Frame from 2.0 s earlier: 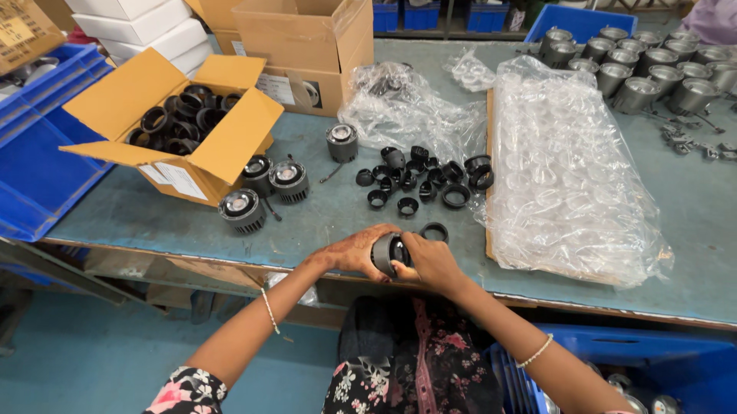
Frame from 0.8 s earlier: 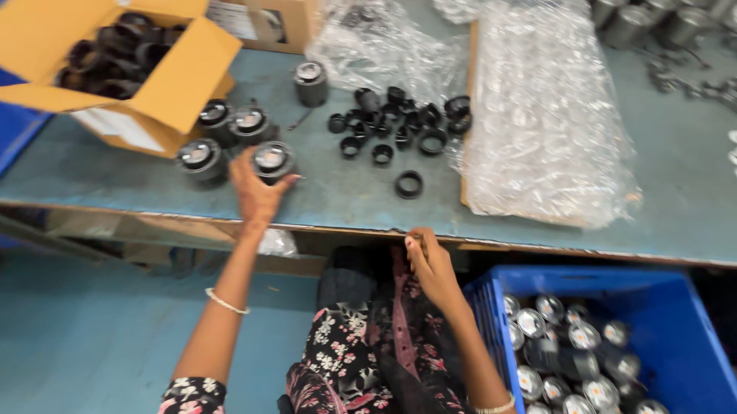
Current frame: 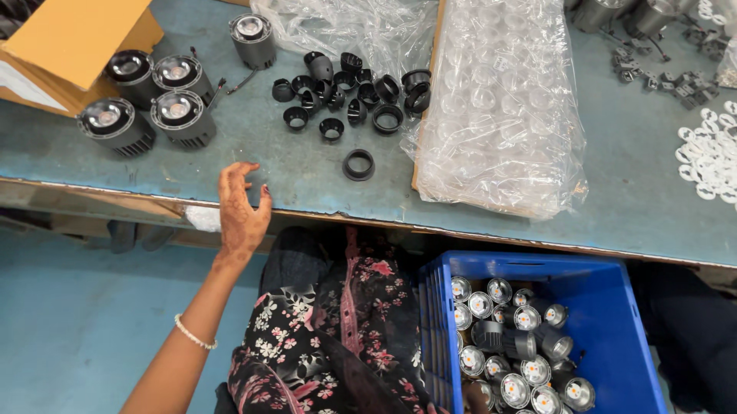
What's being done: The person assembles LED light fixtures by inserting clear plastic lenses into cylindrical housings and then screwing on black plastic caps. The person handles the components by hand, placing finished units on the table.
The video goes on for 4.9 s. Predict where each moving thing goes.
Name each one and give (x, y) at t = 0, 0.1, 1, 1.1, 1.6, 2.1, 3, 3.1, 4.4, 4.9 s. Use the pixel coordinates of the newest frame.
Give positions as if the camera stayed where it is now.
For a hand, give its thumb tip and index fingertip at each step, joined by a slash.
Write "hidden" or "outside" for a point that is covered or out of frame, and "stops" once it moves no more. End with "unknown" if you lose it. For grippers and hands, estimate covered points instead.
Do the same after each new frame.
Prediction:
dark cylindrical LED housing: hidden hidden (496, 380) (507, 360) (291, 187) (274, 171) stops
left hand: (264, 190)/(255, 165) (266, 187)/(263, 171) (264, 192)/(266, 175) (267, 188)/(266, 175) (334, 212)/(316, 148) (309, 190)/(287, 140) (313, 193)/(288, 141) stops
right hand: (486, 364)/(485, 369) (482, 366)/(481, 370) (518, 366)/(516, 368) (530, 352)/(527, 353) (316, 203)/(320, 193) (292, 196)/(290, 166) (287, 201)/(285, 162) (286, 201)/(282, 161) (294, 197)/(304, 168) (289, 202)/(300, 168)

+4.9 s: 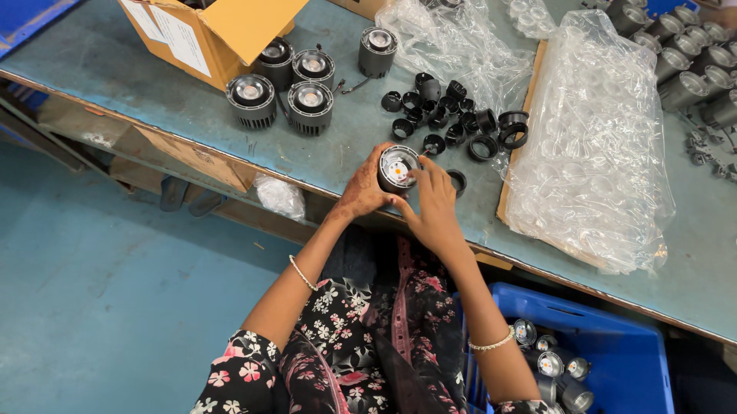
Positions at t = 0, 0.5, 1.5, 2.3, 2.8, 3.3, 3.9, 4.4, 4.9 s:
small black lens holder cup: (433, 145) (433, 145) (429, 147) (475, 212) (418, 264) (418, 262) (428, 275) (420, 278) (422, 285)
clear plastic lens: hidden hidden hidden hidden hidden (591, 241) (456, 275) (445, 275) (424, 283)
clear plastic wrap of lens tray: (591, 144) (591, 144) (606, 146) (586, 158) (590, 151) (584, 175) stops
left hand: (407, 198)/(394, 147) (403, 200)/(388, 132) (431, 156)/(425, 135) (479, 234)/(481, 199) (418, 287)/(420, 249) (416, 284)/(416, 245) (429, 298)/(424, 255) (434, 300)/(424, 257) (422, 300)/(430, 257)
right hand: (392, 200)/(409, 172) (470, 213)/(473, 210) (586, 209)/(612, 207) (583, 184)/(599, 181) (600, 180)/(614, 183) (601, 241)/(608, 236) (470, 279)/(473, 270) (456, 282)/(463, 265) (423, 304)/(428, 265)

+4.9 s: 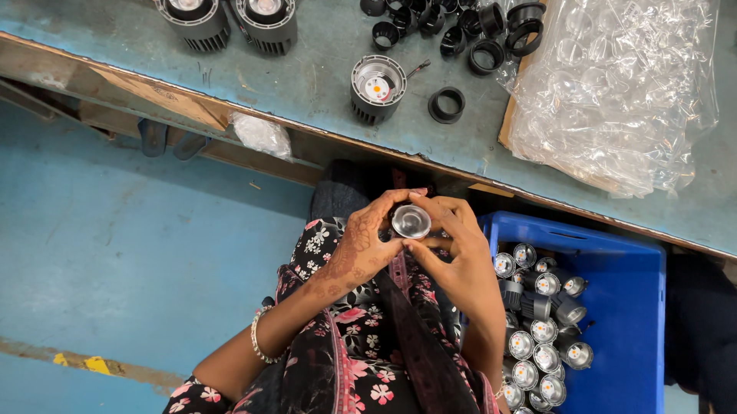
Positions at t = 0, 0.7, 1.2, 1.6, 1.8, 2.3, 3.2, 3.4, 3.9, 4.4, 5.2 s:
small black lens holder cup: (409, 223) (410, 231) (412, 229) (415, 231) (417, 235) (404, 227) (416, 219) (418, 215) (430, 166) (435, 105) (403, 91)
clear plastic lens: (411, 221) (411, 230) (413, 228) (416, 230) (418, 233) (404, 226) (411, 223) (413, 220) (435, 169) (431, 104) (398, 93)
left hand: (410, 238)/(417, 191) (387, 245)/(418, 203) (389, 237)/(420, 199) (393, 239)/(423, 200) (394, 245)/(425, 204) (405, 231)/(420, 193) (415, 229)/(428, 199) (411, 222)/(418, 198) (409, 172)/(370, 112) (390, 126)/(375, 55) (391, 125)/(382, 56)
right hand: (410, 244)/(414, 202) (406, 256)/(419, 210) (405, 253)/(422, 206) (406, 255)/(428, 209) (408, 258)/(430, 213) (397, 250)/(421, 208) (417, 233)/(426, 213) (420, 228)/(431, 201) (415, 179)/(431, 141) (451, 105)/(439, 81) (420, 99)/(407, 68)

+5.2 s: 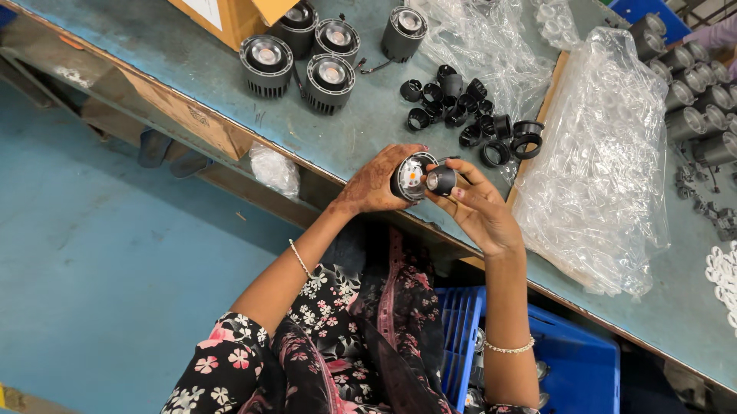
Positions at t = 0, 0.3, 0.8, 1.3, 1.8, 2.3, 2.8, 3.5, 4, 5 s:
small black lens holder cup: (441, 179) (444, 181) (424, 178) (421, 176) (420, 170) (416, 162) (415, 160) (416, 160) hidden hidden
clear plastic lens: (436, 181) (439, 182) (424, 178) (420, 176) (419, 169) (416, 162) stops
black plastic ring cap: (494, 154) (494, 154) (494, 154) (494, 154) (494, 154) (497, 149) (484, 160) (489, 161) (421, 160) (415, 163)
left hand: (415, 201)/(423, 148) (415, 202)/(421, 146) (416, 202)/(424, 147) (418, 203)/(424, 145) (418, 195)/(417, 140) (422, 195)/(412, 137) stops
right hand: (455, 189)/(447, 163) (456, 189)/(445, 160) (417, 193)/(426, 157) (419, 191)/(422, 161) (416, 186)/(422, 157) (491, 149)/(508, 135) (494, 163)/(502, 157) (484, 160)/(499, 150) (424, 174)/(421, 135) (409, 176)/(418, 143)

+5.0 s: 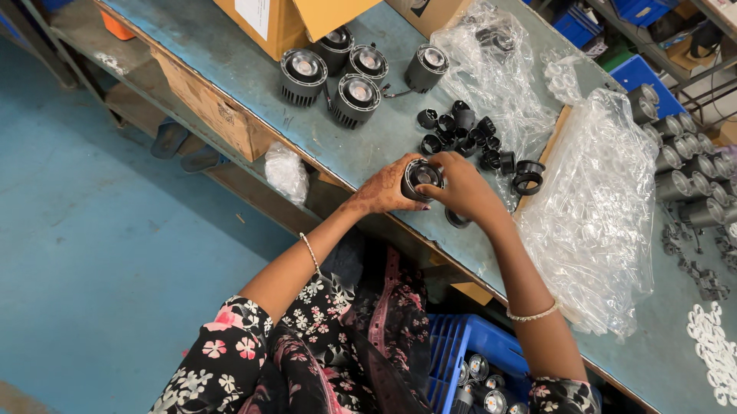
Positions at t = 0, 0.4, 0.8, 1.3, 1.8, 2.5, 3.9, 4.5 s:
clear plastic lens: (425, 179) (427, 180) (425, 178) (424, 178) (424, 180) (425, 181) (415, 168) (416, 169)
black plastic ring cap: (426, 179) (427, 180) (425, 178) (424, 178) (425, 181) (426, 181) (410, 171) (414, 170)
left hand: (426, 210)/(423, 158) (427, 212)/(422, 160) (426, 211)/(424, 158) (426, 211)/(421, 155) (427, 213)/(422, 158) (429, 212)/(420, 158) (418, 205)/(409, 149) (420, 206)/(412, 149)
right hand: (419, 191)/(430, 163) (424, 193)/(426, 161) (420, 186)/(435, 166) (413, 179)/(441, 176) (423, 192)/(430, 164) (423, 191)/(434, 164) (406, 181)/(414, 151) (411, 182)/(420, 153)

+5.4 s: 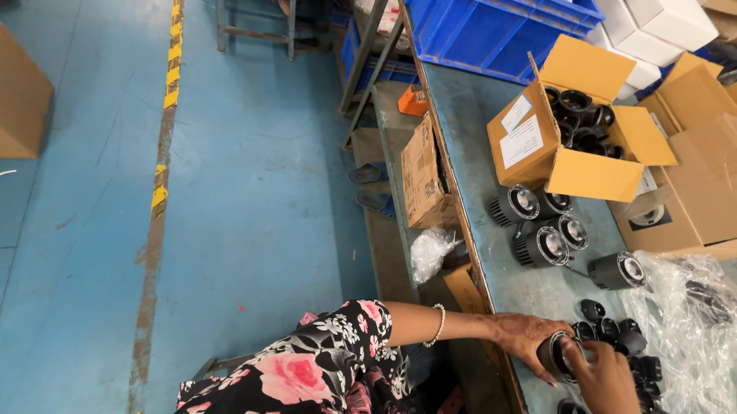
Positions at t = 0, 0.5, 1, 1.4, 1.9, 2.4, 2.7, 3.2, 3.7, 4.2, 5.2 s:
dark cylindrical LED housing: (558, 355) (562, 357) (559, 359) (560, 359) (561, 356) (559, 356) (559, 357) (561, 358) (558, 356) (556, 381) (555, 393)
clear plastic lens: hidden hidden hidden hidden hidden (567, 354) (567, 356) (569, 356) (567, 354) (564, 383) (564, 400)
black plastic ring cap: (567, 353) (570, 356) (567, 358) (569, 356) (570, 354) (566, 354) (567, 356) (568, 356) (565, 355) (570, 385) (563, 400)
left hand: (547, 384)/(571, 341) (549, 388)/(573, 339) (549, 389)/(571, 340) (554, 392)/(574, 338) (552, 390)/(574, 341) (550, 390)/(571, 336) (551, 391)/(571, 340) (551, 390)/(573, 341) (549, 389)/(571, 340) (527, 394)/(576, 373) (525, 392)/(582, 394)
right hand: (562, 347)/(585, 342) (563, 345)/(596, 352) (567, 346)/(589, 355) (559, 347)/(590, 376) (562, 355)/(591, 379) (557, 354)/(583, 357) (560, 350)/(587, 356) (560, 348)/(583, 349) (554, 354)/(585, 365) (554, 399)/(581, 375) (549, 389)/(579, 404)

